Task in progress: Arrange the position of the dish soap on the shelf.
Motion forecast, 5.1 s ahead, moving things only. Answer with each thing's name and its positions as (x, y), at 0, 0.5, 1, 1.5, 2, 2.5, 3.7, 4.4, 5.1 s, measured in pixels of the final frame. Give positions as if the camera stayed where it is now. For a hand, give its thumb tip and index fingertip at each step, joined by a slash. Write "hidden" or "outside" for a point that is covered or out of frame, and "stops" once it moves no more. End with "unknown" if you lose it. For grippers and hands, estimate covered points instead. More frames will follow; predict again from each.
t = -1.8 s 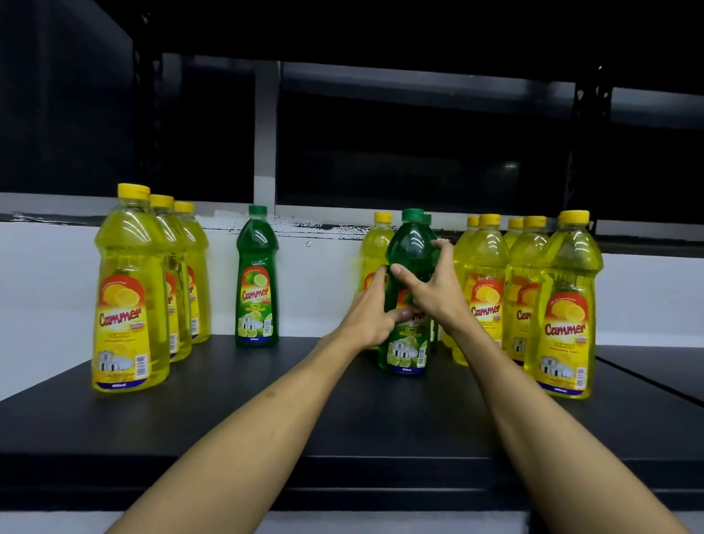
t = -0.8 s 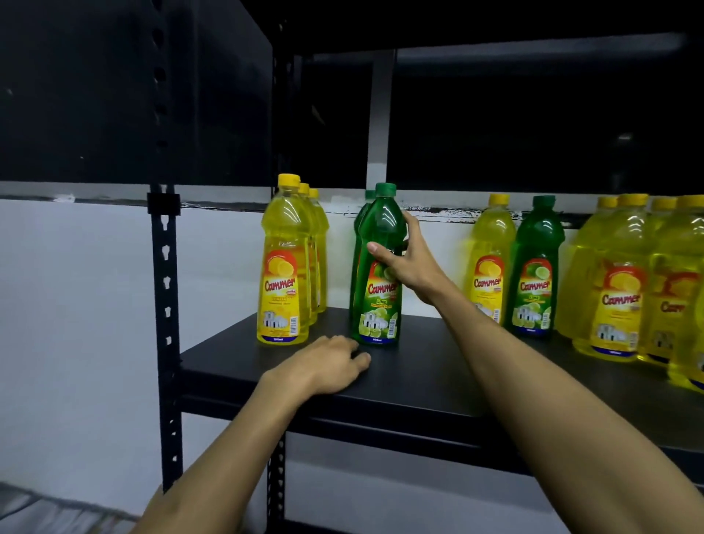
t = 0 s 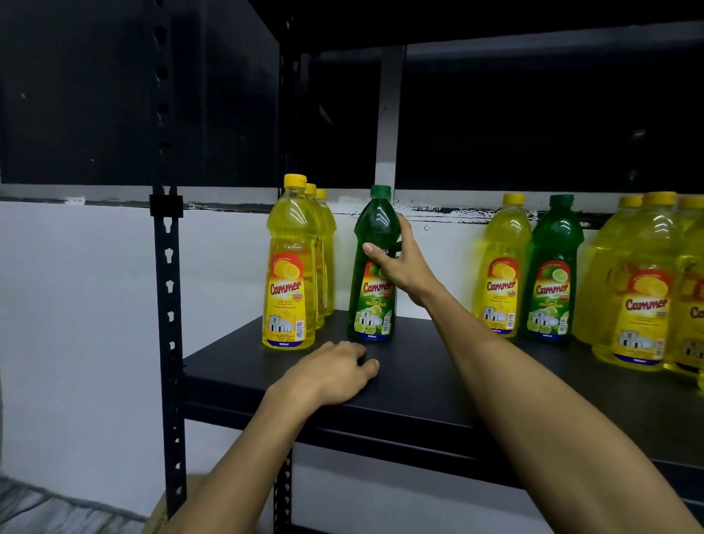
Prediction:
green dish soap bottle: (552, 272) (552, 272) (547, 274) (546, 273) (549, 282) (470, 279) (374, 275) stops
left hand: (378, 359)/(363, 355) (398, 351)/(389, 318) (568, 285)/(547, 255) (576, 285)/(549, 253) (580, 294)/(546, 248) (464, 314)/(438, 285) (359, 349)/(356, 343) (523, 302)/(511, 284) (506, 290)/(479, 260)
right hand: (365, 248)/(388, 214) (404, 240)/(431, 214) (547, 244)/(573, 214) (549, 238)/(577, 209) (556, 247)/(585, 210) (466, 252)/(498, 202) (381, 249)/(417, 208) (535, 265)/(552, 233) (481, 255)/(516, 211)

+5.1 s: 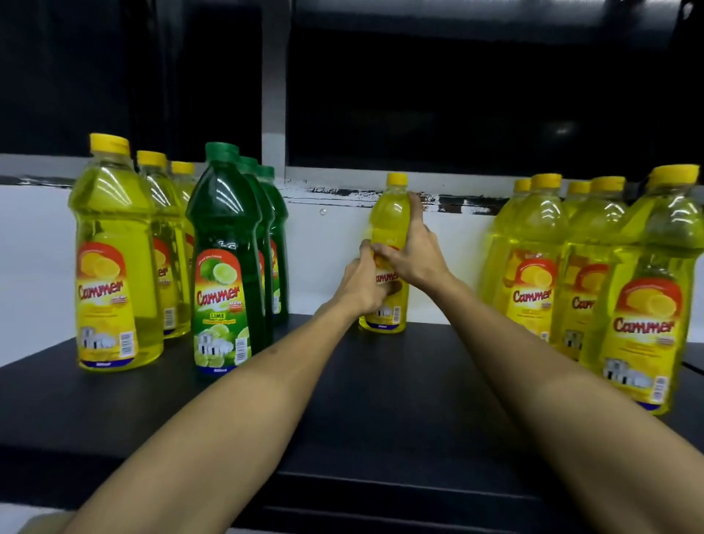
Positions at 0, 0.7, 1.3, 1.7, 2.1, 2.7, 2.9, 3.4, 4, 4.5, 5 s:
yellow dish soap bottle: (388, 255) (344, 253) (348, 253) (360, 255) stops
yellow dish soap bottle: (649, 297) (649, 297) (649, 297) (649, 297) (643, 297) (600, 295) (543, 290) (411, 281) (346, 268) (339, 266) (338, 266)
left hand: (399, 282)/(374, 249) (351, 279)/(332, 247) (355, 282)/(334, 247) (433, 260)/(405, 222) (679, 309)/(614, 255) (630, 320)/(583, 268) (567, 317)/(530, 275) (399, 355)/(374, 307) (335, 381)/(318, 373) stops
right hand: (373, 243)/(410, 193) (328, 241)/(364, 192) (334, 239)/(373, 190) (447, 229)/(466, 185) (670, 220)/outside (597, 266)/(663, 200) (535, 273)/(605, 195) (388, 262)/(445, 193) (324, 254)/(372, 195) stops

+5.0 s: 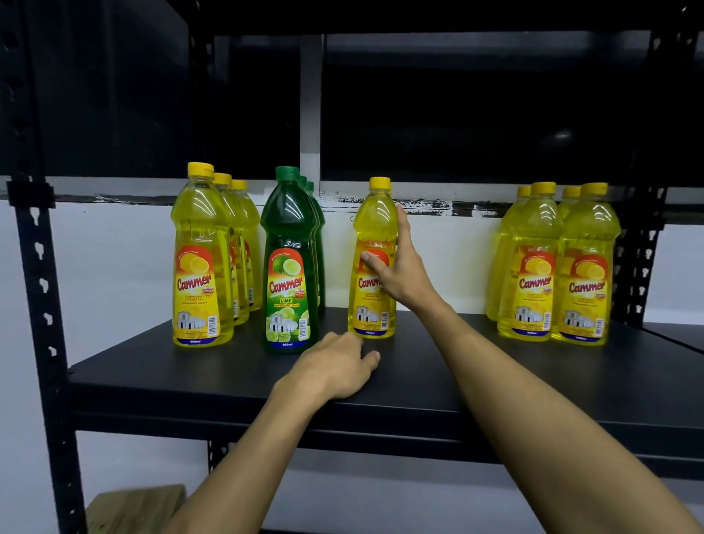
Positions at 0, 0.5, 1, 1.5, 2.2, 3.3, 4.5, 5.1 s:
yellow dish soap bottle: (535, 265) (535, 265) (535, 266) (525, 267) (402, 270) (374, 266) stops
left hand: (378, 351)/(361, 350) (441, 324)/(427, 296) (557, 278)/(506, 246) (536, 278)/(506, 254) (399, 282)/(379, 254) (289, 309)/(260, 281) (274, 306)/(253, 265) (443, 285)/(431, 241)
right hand: (362, 252)/(398, 205) (432, 230)/(467, 191) (523, 242)/(558, 201) (516, 245)/(553, 205) (385, 243)/(418, 207) (321, 235)/(344, 200) (272, 286)/(308, 248) (450, 263)/(471, 230)

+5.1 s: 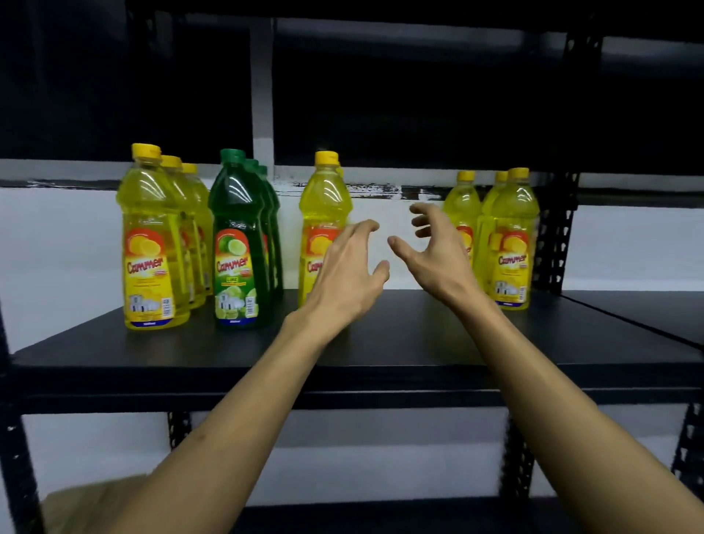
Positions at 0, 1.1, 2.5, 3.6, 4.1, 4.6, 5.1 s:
yellow dish soap bottle: (513, 243) (494, 241) (421, 226) stops
yellow dish soap bottle: (462, 229) (462, 229) (462, 229) (457, 244) (416, 244) (410, 244) (401, 240)
left hand: (385, 257)/(374, 219) (492, 258)/(467, 233) (443, 290)/(425, 269) (467, 237)/(446, 218) (408, 322)/(388, 321) (408, 320)/(388, 321) (434, 307)/(421, 282)
right hand: (392, 238)/(411, 208) (475, 239)/(508, 203) (442, 206)/(450, 195) (458, 216)/(479, 185) (417, 217)/(436, 187) (412, 217)/(434, 188) (440, 214)/(461, 190)

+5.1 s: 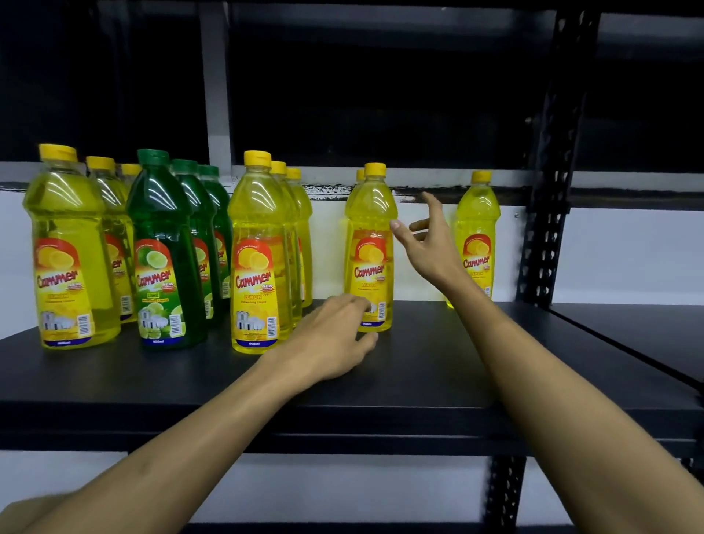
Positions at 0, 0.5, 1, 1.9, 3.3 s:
yellow dish soap bottle: (474, 242) (474, 242) (481, 246) (440, 264) (360, 266)
left hand: (379, 329)/(370, 299) (480, 260)/(456, 231) (482, 252)/(466, 237) (423, 306)/(395, 276) (347, 354)/(327, 354)
right hand: (394, 221)/(423, 193) (483, 224)/(512, 206) (477, 230)/(496, 210) (431, 245)/(454, 210) (364, 244)/(398, 212)

